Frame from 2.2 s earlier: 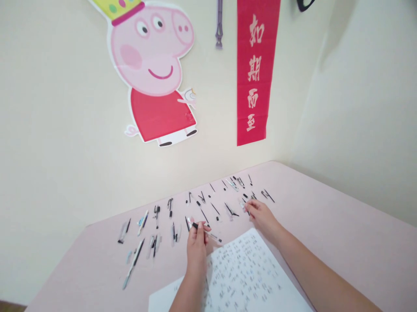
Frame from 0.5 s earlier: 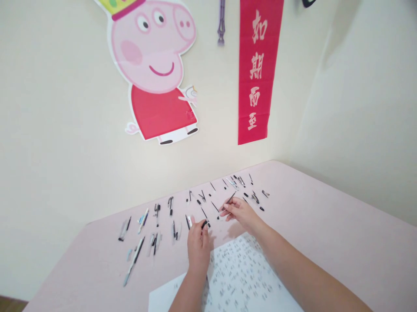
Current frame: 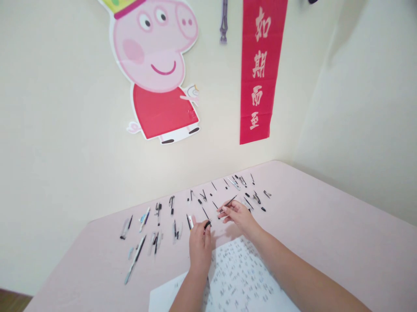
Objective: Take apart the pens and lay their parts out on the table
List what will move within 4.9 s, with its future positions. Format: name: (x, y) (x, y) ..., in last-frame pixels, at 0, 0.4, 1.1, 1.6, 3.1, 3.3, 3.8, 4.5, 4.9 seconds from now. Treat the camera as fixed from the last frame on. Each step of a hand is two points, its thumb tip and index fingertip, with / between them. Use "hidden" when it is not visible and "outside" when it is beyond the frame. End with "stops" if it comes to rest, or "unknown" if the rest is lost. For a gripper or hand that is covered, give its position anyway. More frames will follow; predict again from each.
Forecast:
small pen tip cone: hidden hidden hidden hidden (246, 197) (230, 207) (222, 215) (218, 220) (217, 222)
right hand: (223, 207)/(223, 208) (218, 214)/(217, 215) (226, 211)/(222, 209) (275, 199)/(267, 190) (245, 199)/(245, 197) (231, 211)/(233, 207) (223, 219)/(224, 216) (224, 221)/(217, 217) (224, 222)/(216, 219)

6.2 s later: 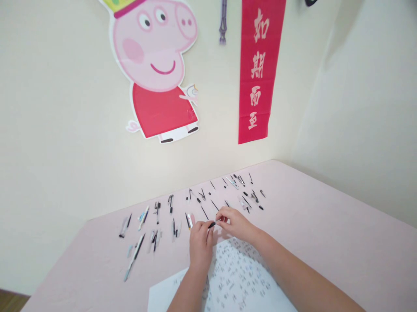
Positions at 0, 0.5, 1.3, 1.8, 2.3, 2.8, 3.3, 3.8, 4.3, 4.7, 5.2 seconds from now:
clear pen barrel with black grip: (211, 225) (212, 225) (212, 226) (211, 227) (210, 227) (208, 226) (207, 226) (207, 226) (206, 223) (207, 219) (223, 241)
small pen tip cone: (217, 222) (218, 223) (218, 224) (218, 224) (216, 223) (213, 217) (212, 217) (212, 217) (210, 214) (208, 210) hidden
clear pen cap with black clip: (263, 193) (263, 193) (263, 193) (263, 193) (263, 193) (263, 193) (263, 193) (267, 199) (230, 229) hidden hidden
left hand: (211, 229)/(214, 224) (211, 229)/(214, 224) (211, 229)/(215, 225) (211, 229)/(215, 226) (211, 229)/(214, 226) (209, 228)/(212, 223) (209, 227)/(211, 225) (209, 228)/(211, 224) (206, 229)/(209, 219) (208, 227)/(203, 214) (212, 231)/(210, 222)
right hand: (219, 222)/(217, 223) (219, 223)/(218, 223) (219, 224)/(219, 225) (220, 225)/(220, 227) (218, 225)/(220, 226) (231, 212)/(230, 215) (265, 198)/(261, 193) (270, 201)/(266, 201) (234, 227)/(230, 228) (225, 229)/(218, 222) (222, 235)/(215, 233)

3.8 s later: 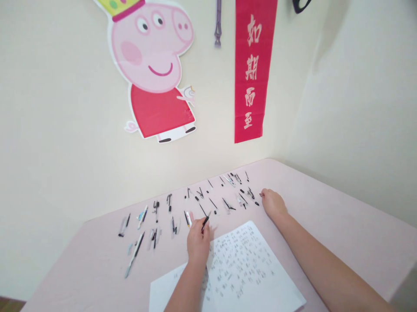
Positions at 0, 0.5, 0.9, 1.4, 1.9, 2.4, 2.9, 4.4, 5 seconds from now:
clear pen barrel with black grip: (205, 222) (205, 219) (205, 215) (221, 235) (226, 245) (231, 236) (256, 212) stops
clear pen cap with black clip: (262, 195) (228, 224) hidden hidden hidden hidden (232, 225) hidden hidden
paper sheet with dense handwriting: (250, 270) (250, 270) (250, 270) (250, 270) (246, 290) (254, 279) (273, 248) hidden hidden
paper sheets with handwriting near the top: (167, 289) (167, 289) (167, 289) (167, 289) outside (205, 311) (213, 295) (236, 275) (243, 273)
left hand: (207, 223)/(209, 220) (205, 225)/(207, 215) (207, 222)/(201, 210) (210, 226)/(209, 218) (204, 248)/(210, 243) (210, 255)/(209, 251) (200, 255)/(199, 252) (206, 245)/(209, 235) (207, 236)/(210, 228)
right hand: (265, 197)/(261, 197) (232, 222)/(228, 224) (223, 224)/(216, 218) (220, 229)/(214, 228) (221, 242)/(213, 233) (226, 227)/(219, 224) (251, 203)/(244, 200) (246, 214)/(247, 212) (254, 217)/(254, 211)

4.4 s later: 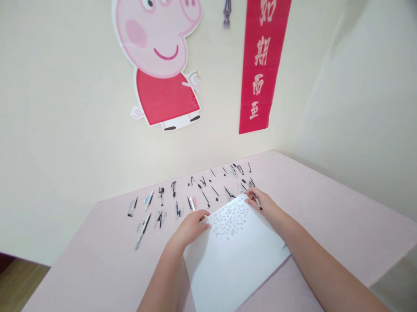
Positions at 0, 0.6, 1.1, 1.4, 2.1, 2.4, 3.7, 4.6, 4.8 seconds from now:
clear pen barrel with black grip: (257, 202) (258, 201) (257, 198) (257, 196) (235, 212) (230, 214) stops
right hand: (246, 201)/(247, 198) (254, 204)/(254, 199) (254, 201)/(252, 197) (255, 198)/(252, 194) (219, 220)/(220, 218) (222, 224)/(219, 225) stops

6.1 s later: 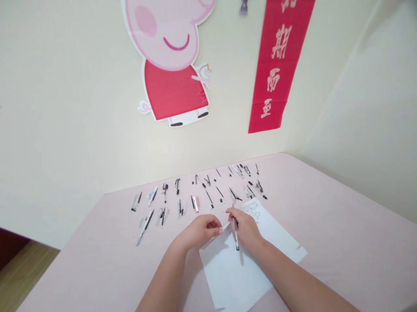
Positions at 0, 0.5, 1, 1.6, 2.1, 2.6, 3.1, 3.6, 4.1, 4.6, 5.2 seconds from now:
clear pen barrel with black grip: (235, 231) (240, 232) (245, 231) (220, 227) (230, 216) (233, 205) (229, 206) (221, 206) (219, 206) stops
clear pen cap with black clip: hidden hidden hidden (203, 199) (206, 215) stops
paper sheets with handwriting near the top: (243, 257) (245, 257) (247, 255) (234, 257) (231, 250) stops
left hand: (220, 231)/(221, 230) (227, 215)/(230, 217) (228, 210)/(230, 209) (201, 203)/(201, 201) (207, 217)/(207, 215) stops
right hand: (235, 224)/(225, 215) (237, 220)/(231, 221) (236, 219)/(230, 219) (221, 220)/(215, 213) (220, 205)/(216, 199) (217, 208)/(219, 210) (214, 210)/(216, 212) (217, 204)/(212, 211) (216, 205)/(211, 211) (216, 204)/(210, 213) (217, 204)/(215, 208)

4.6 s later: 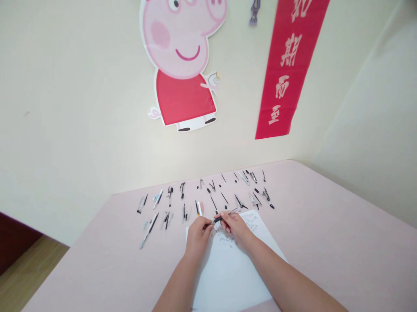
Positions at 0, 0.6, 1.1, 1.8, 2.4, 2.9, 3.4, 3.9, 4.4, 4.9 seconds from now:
clear pen barrel with black grip: (223, 217) (223, 217) (211, 215) (256, 197) (275, 192) stops
clear pen cap with black clip: (208, 224) (209, 224) (198, 216) (254, 191) (272, 184) stops
left hand: (212, 227)/(213, 226) (212, 225)/(213, 224) (200, 215)/(201, 214) (208, 219)/(206, 214) (209, 224)/(211, 220) (210, 225)/(212, 221) (210, 224)/(213, 223) (211, 224)/(214, 223) (213, 227)/(217, 227) (213, 226)/(217, 225)
right hand: (221, 212)/(215, 220) (223, 212)/(220, 216) (225, 209)/(226, 213) (257, 199)/(255, 203) (282, 199)/(285, 202) (281, 200)/(286, 202) (270, 198)/(270, 202) (254, 214)/(255, 215) (262, 204)/(261, 209) (268, 204)/(269, 205)

